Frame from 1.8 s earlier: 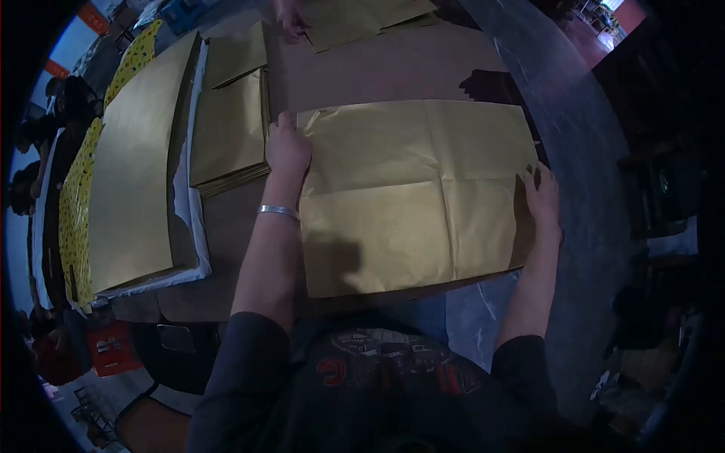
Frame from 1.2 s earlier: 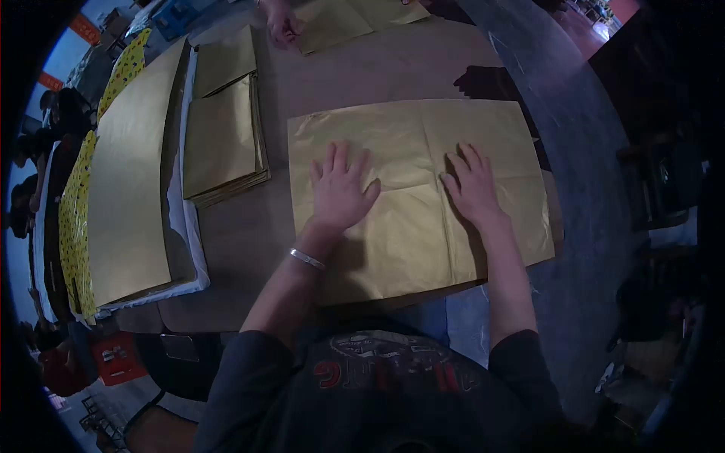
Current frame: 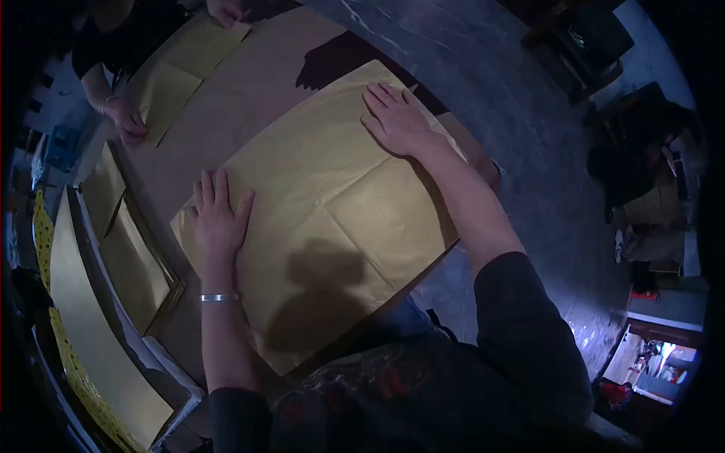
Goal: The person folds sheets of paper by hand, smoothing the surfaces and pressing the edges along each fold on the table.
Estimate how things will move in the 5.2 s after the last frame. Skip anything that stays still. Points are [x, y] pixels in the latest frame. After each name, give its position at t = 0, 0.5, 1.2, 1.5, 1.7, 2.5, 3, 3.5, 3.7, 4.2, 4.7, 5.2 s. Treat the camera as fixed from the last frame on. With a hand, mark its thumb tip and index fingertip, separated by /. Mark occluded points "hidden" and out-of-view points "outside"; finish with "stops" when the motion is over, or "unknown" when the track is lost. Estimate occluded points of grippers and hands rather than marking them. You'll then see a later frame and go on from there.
left hand: [250, 195]/[221, 171] [273, 220]/[251, 193] [253, 258]/[231, 227] [239, 261]/[214, 235] [269, 281]/[239, 255] [281, 350]/[262, 332] [260, 390]/[256, 370] [260, 378]/[255, 361] [266, 373]/[269, 359] [258, 375]/[263, 361] [250, 373]/[252, 361] [252, 381]/[254, 368]
right hand: [365, 118]/[368, 92] [326, 232]/[328, 180] [421, 186]/[431, 152] [446, 180]/[459, 147] [438, 189]/[459, 154] [403, 222]/[407, 188] [482, 185]/[490, 167] [484, 179]/[491, 167] [484, 172]/[489, 168] [487, 175]/[494, 173] [487, 168]/[486, 172] [484, 170]/[481, 177]

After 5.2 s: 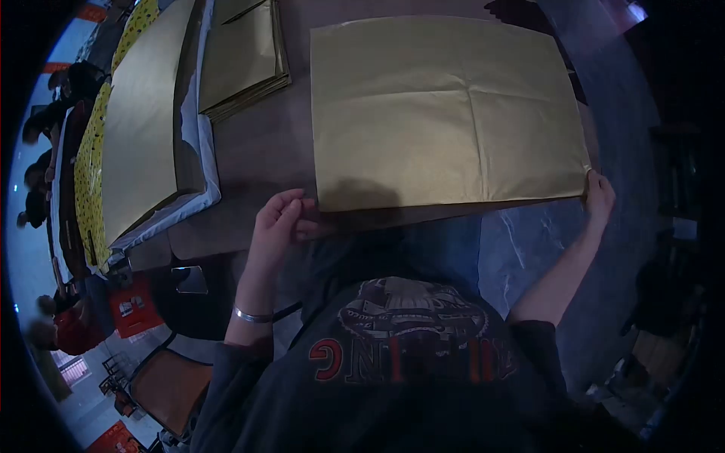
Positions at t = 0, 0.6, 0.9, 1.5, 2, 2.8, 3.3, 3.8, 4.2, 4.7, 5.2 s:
creased gold paper sheet: [458, 101] [461, 105] [461, 105] [460, 106] [458, 118] [453, 113] [452, 112] [446, 113] [435, 116] [446, 109] [454, 113]
left hand: [294, 199]/[302, 191] [313, 199]/[326, 197] [312, 201]/[322, 198] [315, 206]/[327, 204] [306, 195]/[306, 200] [289, 185]/[289, 193] [292, 183]/[291, 192] [286, 182]/[284, 189] [285, 187]/[285, 192] [283, 203]/[290, 178] [290, 202]/[290, 192]
right hand: [592, 169]/[586, 175] [594, 166]/[589, 173] [594, 167]/[588, 173] [594, 166]/[589, 173] [613, 183]/[592, 182] [602, 198]/[580, 202] [592, 197]/[569, 206] [569, 203]/[556, 213] [586, 227]/[589, 236] [547, 231]/[541, 202] [576, 227]/[574, 210]

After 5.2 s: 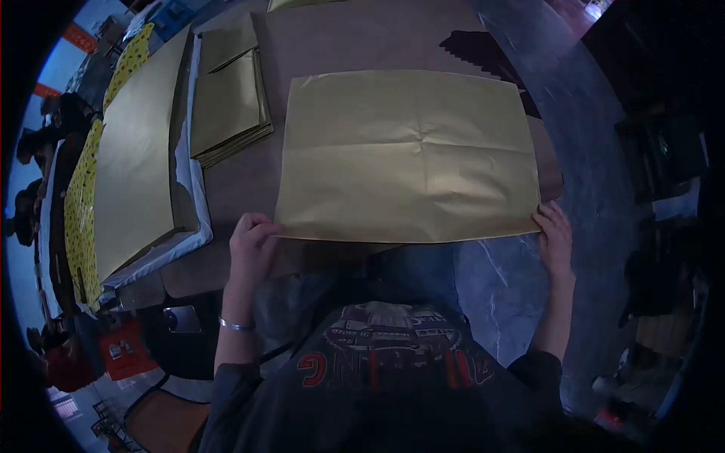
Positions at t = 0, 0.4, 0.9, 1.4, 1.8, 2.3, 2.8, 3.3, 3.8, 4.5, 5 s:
creased gold paper sheet: [417, 147] [425, 150] [418, 171] [396, 186] [386, 152] [371, 150] stops
left hand: [277, 237]/[277, 228] [288, 213]/[282, 212] [276, 167]/[262, 134] [211, 249]/[211, 242] [272, 116]/[261, 112] [310, 103]/[305, 96] [303, 102]/[299, 99] [389, 181]/[389, 158] [390, 189]/[392, 162] [375, 157]/[377, 133] [356, 190]/[356, 156]
right hand: [543, 231]/[538, 215] [461, 242]/[464, 210] [476, 228]/[471, 215] [472, 222]/[472, 207] [467, 199]/[473, 183] [466, 182]/[467, 176] [460, 187]/[462, 183] [461, 189]/[462, 186] [461, 189]/[462, 186] [385, 178]/[392, 148] [385, 176]/[393, 148]

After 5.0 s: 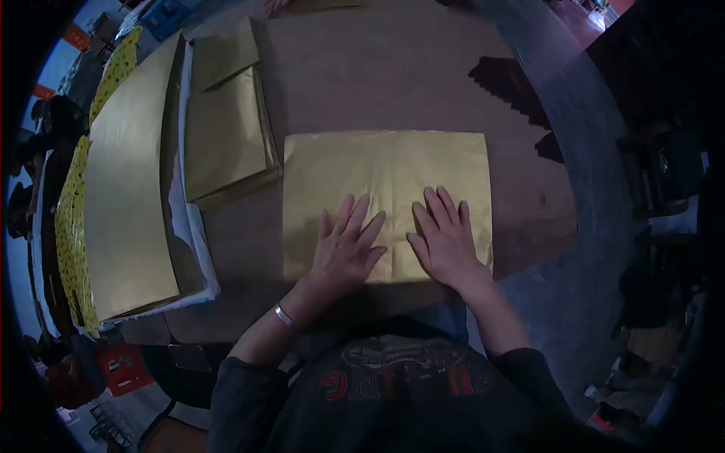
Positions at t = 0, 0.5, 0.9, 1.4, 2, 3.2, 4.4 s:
creased gold paper sheet: [389, 204] [389, 204] [389, 204] [388, 204] [423, 163] [391, 245] [382, 196]
left hand: [380, 252]/[381, 215] [347, 252]/[342, 216] [391, 197]/[394, 178] [450, 153]/[446, 132] [482, 113]/[487, 96] [330, 313]/[331, 312] [323, 239]/[309, 219]
right hand: [411, 237]/[420, 205] [427, 244]/[440, 212] [492, 248]/[506, 226] [487, 251]/[500, 229] [511, 232]/[517, 223] [466, 289]/[462, 272] [464, 212]/[466, 205]

